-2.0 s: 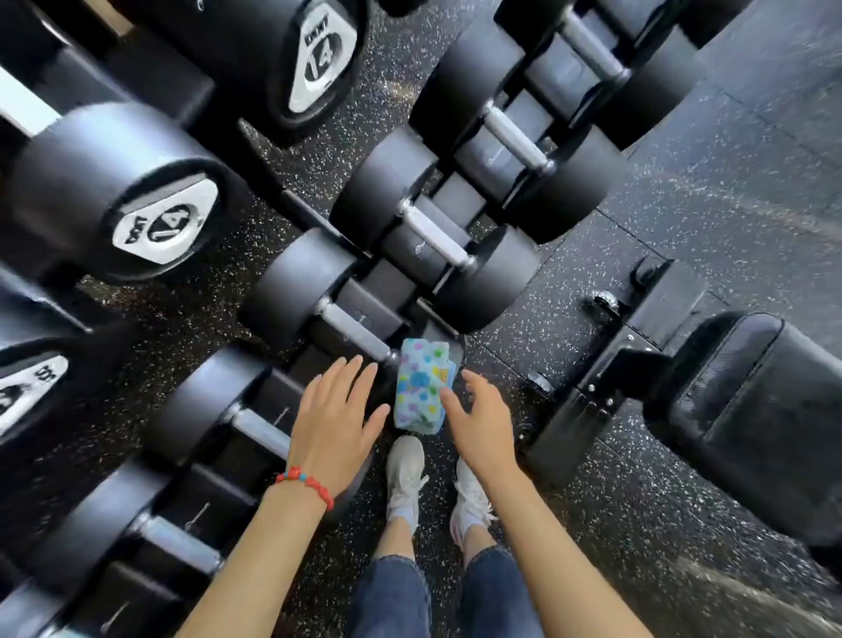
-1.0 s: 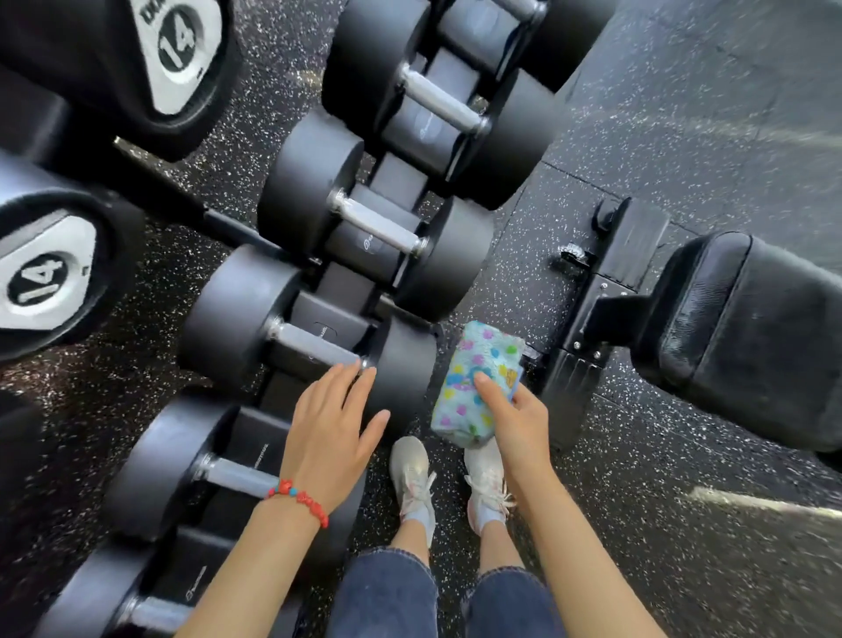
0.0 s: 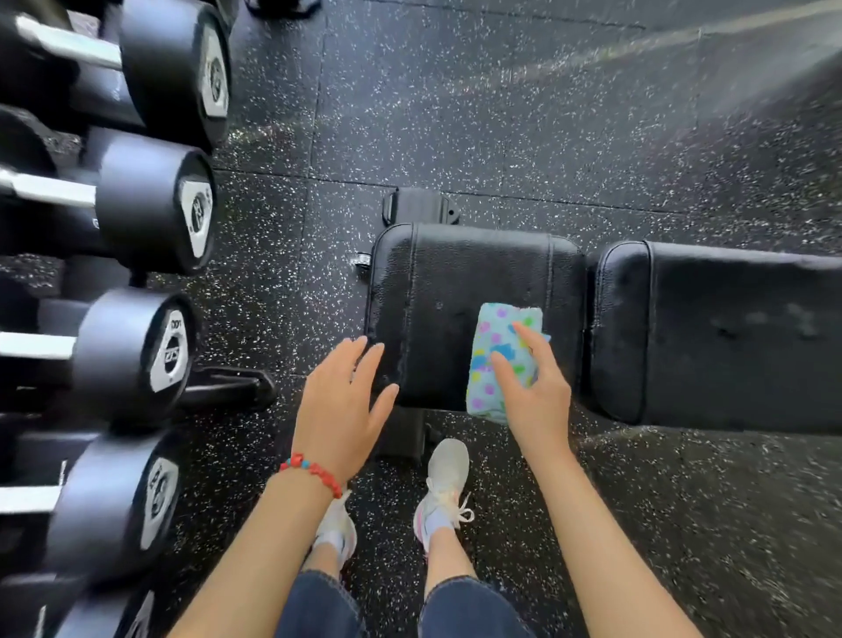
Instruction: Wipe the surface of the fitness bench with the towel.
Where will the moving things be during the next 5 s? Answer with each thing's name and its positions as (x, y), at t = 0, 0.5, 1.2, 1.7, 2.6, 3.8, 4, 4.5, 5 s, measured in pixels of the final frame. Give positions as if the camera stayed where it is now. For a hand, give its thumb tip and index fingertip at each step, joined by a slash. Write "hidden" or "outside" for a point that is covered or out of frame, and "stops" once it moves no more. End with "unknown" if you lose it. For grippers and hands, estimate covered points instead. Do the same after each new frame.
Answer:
light blue towel with colorful dots: (504, 362) (483, 350) (449, 279) (446, 288) (571, 289) (634, 299) (639, 285) (701, 370) (753, 359)
left hand: (384, 394)/(371, 354) (394, 333)/(391, 297) (393, 328)/(391, 293) (392, 329)/(390, 294) (459, 330)/(457, 290) (537, 339)/(526, 301) (537, 337)/(526, 299) (603, 334)/(591, 297) (608, 330)/(598, 291)
right hand: (494, 354)/(508, 324) (466, 344)/(487, 333) (437, 272)/(454, 260) (440, 281)/(457, 270) (563, 276)/(583, 262) (622, 284)/(644, 269) (626, 274)/(646, 258) (688, 360)/(695, 344) (741, 348)/(759, 337)

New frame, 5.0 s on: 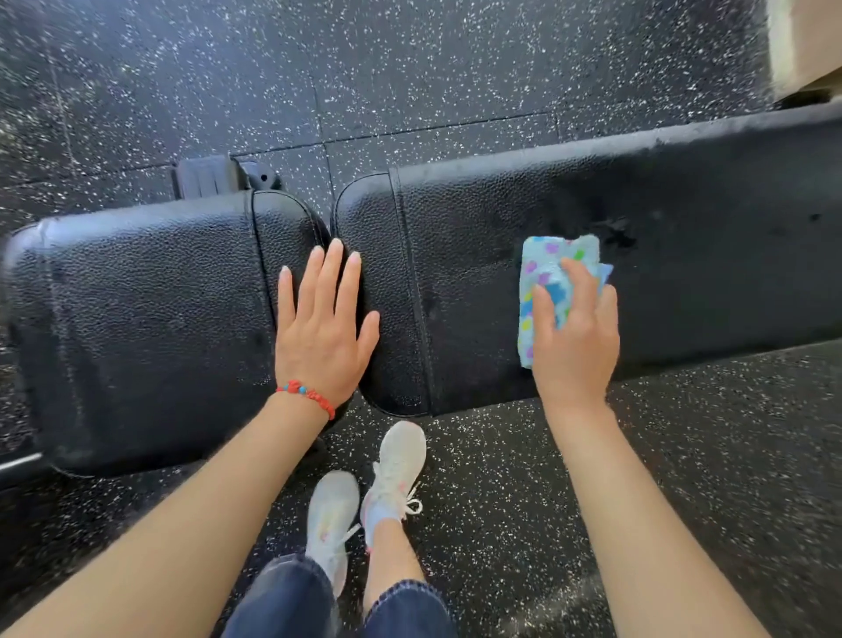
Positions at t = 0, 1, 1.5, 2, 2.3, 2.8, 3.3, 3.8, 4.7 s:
light blue towel with colorful dots: (558, 299) (541, 206) (583, 203) (589, 224) (581, 257) (694, 280) (745, 267) (681, 221) (755, 207)
left hand: (370, 304)/(348, 253) (409, 276)/(391, 218) (421, 276)/(399, 218) (472, 275)/(446, 221) (471, 277)/(445, 220) (522, 281)/(501, 225) (567, 282)/(548, 224) (564, 276)/(543, 224) (634, 246)/(619, 199)
right hand: (542, 287)/(565, 266) (523, 189)/(547, 168) (571, 187)/(591, 163) (584, 217)/(596, 196) (572, 248)/(585, 228) (676, 268)/(696, 248) (736, 253)/(749, 237) (684, 209)/(692, 188) (752, 199)/(764, 182)

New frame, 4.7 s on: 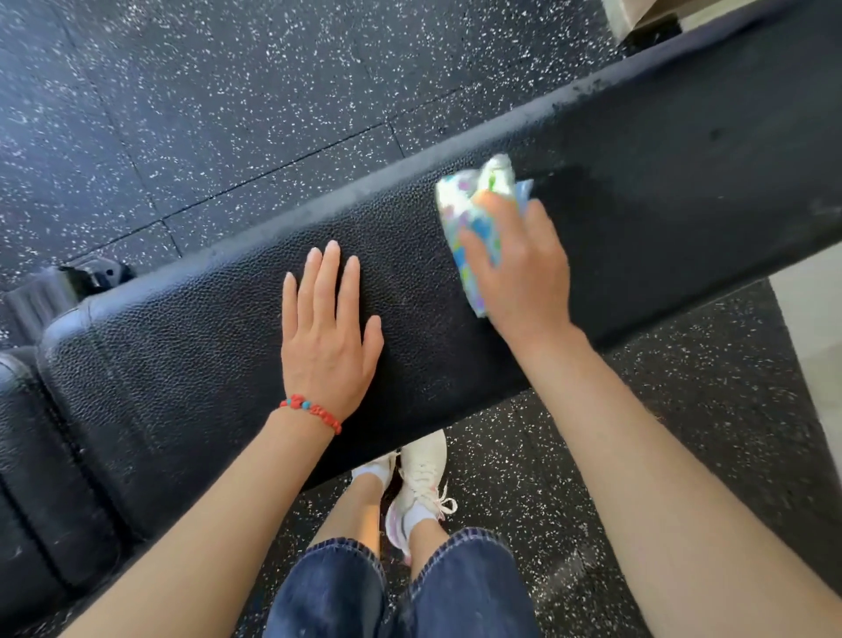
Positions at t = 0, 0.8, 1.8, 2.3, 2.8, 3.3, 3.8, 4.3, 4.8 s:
light blue towel with colorful dots: (482, 234) (533, 292) (633, 220) (659, 128) (727, 224) (772, 206) (766, 75) (804, 104) outside
left hand: (368, 308)/(344, 260) (451, 308)/(428, 255) (525, 251)/(492, 203) (583, 220)/(553, 168) (604, 206)/(574, 153) (627, 183)/(607, 123) (687, 151)/(669, 91) (702, 144)/(676, 89) (746, 133)/(728, 71)
right hand: (470, 229)/(485, 204) (535, 284)/(537, 265) (625, 214)/(639, 186) (654, 105)/(669, 80) (714, 203)/(739, 185) (763, 187)/(786, 175) (763, 45)/(779, 30) (802, 80)/(813, 66) outside

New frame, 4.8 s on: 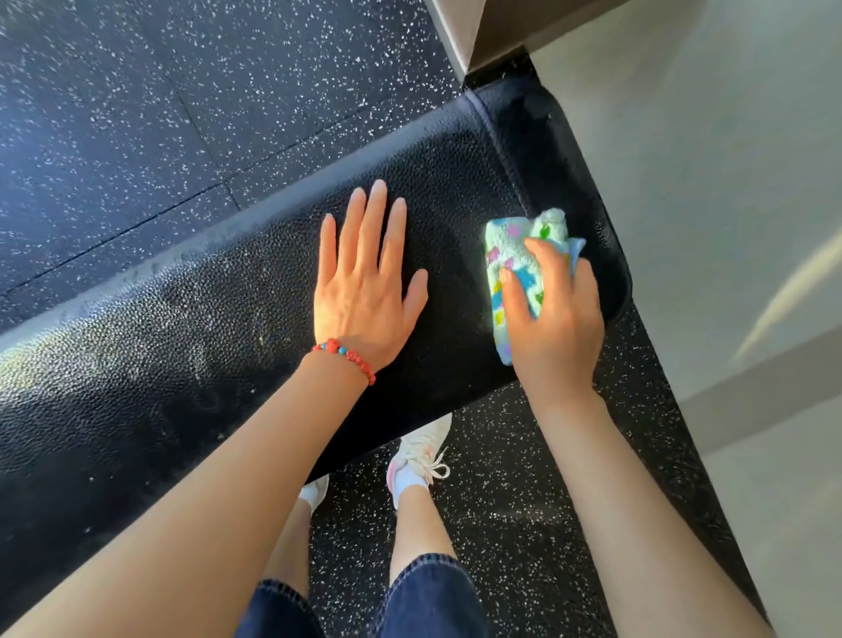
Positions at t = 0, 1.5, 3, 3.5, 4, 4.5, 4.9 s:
light blue towel with colorful dots: (529, 284) (668, 618) hidden outside outside outside outside
left hand: (416, 263)/(390, 198) (479, 473)/(513, 402) outside outside outside unknown
right hand: (513, 274)/(530, 250) (675, 588)/(709, 565) unknown

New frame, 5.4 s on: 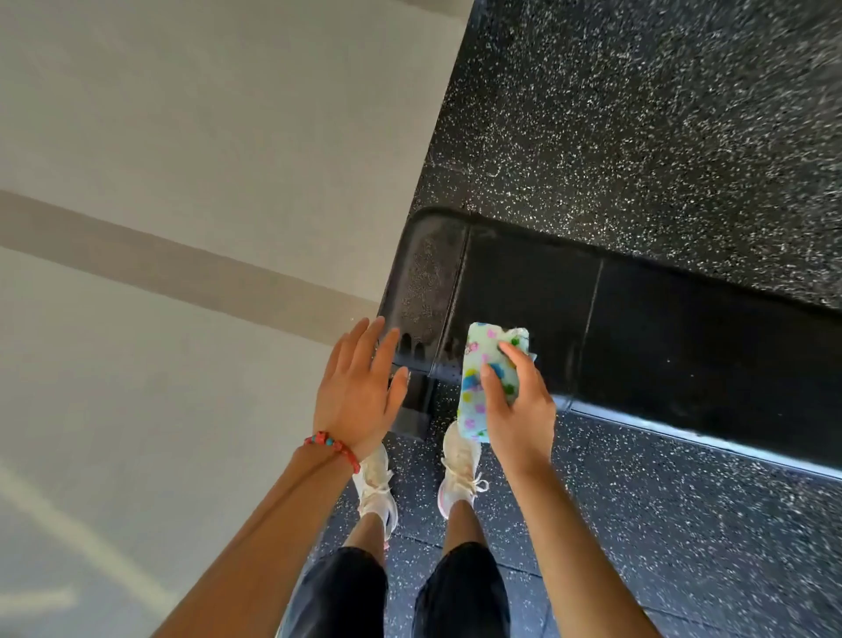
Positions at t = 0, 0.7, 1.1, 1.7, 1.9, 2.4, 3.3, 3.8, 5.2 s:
light blue towel with colorful dots: (493, 381) (482, 293) (506, 262) (505, 294) (581, 332) (499, 339) (582, 317) (655, 385) (721, 323)
left hand: (403, 363)/(389, 337) (426, 320)/(416, 289) (430, 314)/(425, 283) (434, 311)/(428, 280) (435, 311)/(428, 280) (441, 315)/(434, 285) (514, 333)/(502, 305) (571, 344)/(565, 311) (602, 342)/(587, 310)
right hand: (484, 366)/(498, 344) (478, 281)/(484, 270) (504, 248)/(514, 233) (503, 284)/(515, 273) (577, 316)/(597, 307) (502, 331)/(509, 319) (580, 303)/(592, 290) (657, 372)/(663, 358) (726, 308)/(739, 294)

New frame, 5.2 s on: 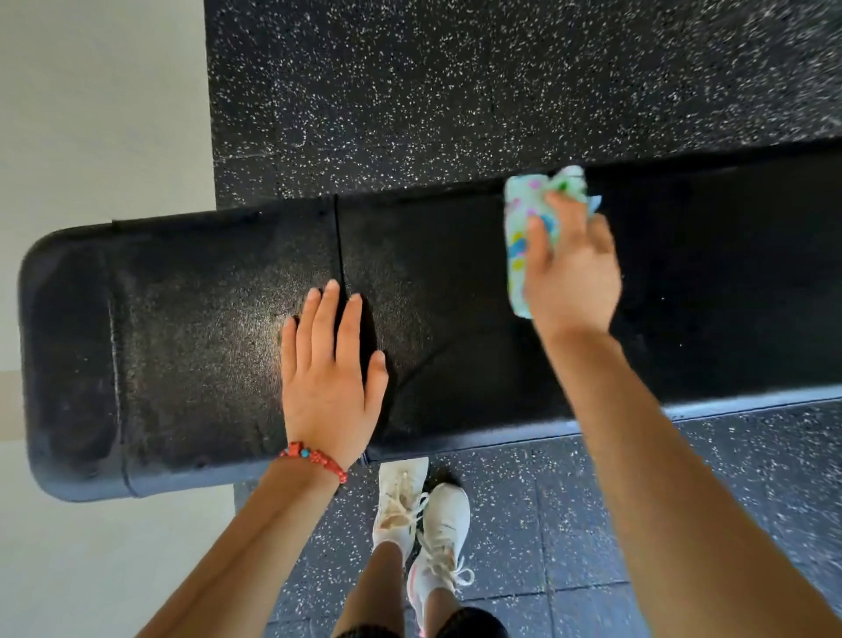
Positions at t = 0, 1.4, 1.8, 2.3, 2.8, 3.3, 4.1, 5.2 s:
light blue towel with colorful dots: (546, 241) (780, 310) (722, 327) (653, 243) (684, 229) (836, 224) (790, 329) outside
left hand: (372, 344)/(347, 300) (516, 323)/(487, 274) (603, 295)/(575, 246) (599, 294)/(572, 248) (599, 294)/(572, 248) (706, 282)/(676, 233) (710, 283)/(673, 237) (818, 267)/(775, 225)
right hand: (538, 216)/(556, 187) (777, 289)/(792, 259) (728, 308)/(732, 283) (646, 230)/(652, 214) (682, 217)/(685, 195) (838, 205)/outside (806, 314)/(781, 294) outside

